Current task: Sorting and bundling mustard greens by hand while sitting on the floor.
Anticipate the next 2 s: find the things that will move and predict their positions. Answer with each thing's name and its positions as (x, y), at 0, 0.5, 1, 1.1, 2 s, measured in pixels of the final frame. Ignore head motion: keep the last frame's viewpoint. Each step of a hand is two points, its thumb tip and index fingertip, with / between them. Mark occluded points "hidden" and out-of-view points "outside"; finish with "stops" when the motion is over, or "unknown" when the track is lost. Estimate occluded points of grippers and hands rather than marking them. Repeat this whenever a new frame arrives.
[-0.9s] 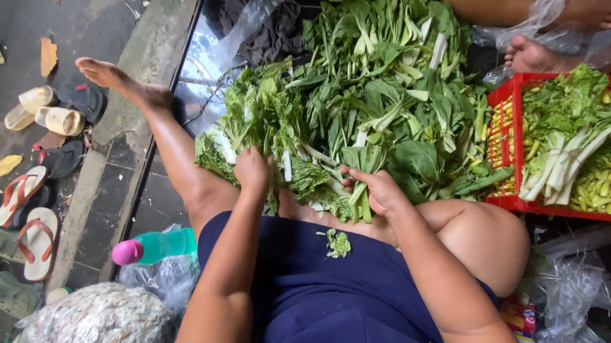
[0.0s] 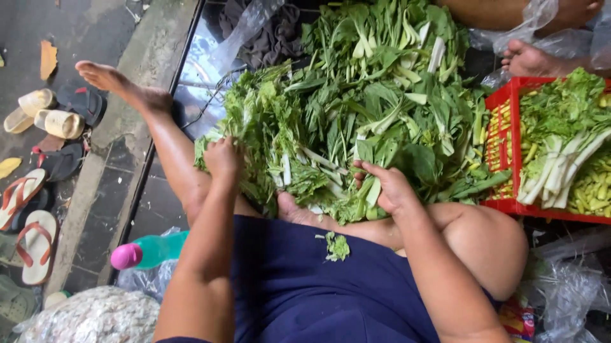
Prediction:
bunch of mustard greens: (371, 171) (365, 169) (425, 149) (427, 146) (443, 127)
left hand: (243, 147)/(234, 142) (354, 180)/(348, 173) (354, 142)/(329, 145) (356, 140)/(330, 143) (409, 142)/(410, 133)
right hand: (365, 165)/(360, 165) (354, 160)/(349, 164) (410, 141)/(406, 141) (411, 138)/(407, 138) (435, 110)/(433, 130)

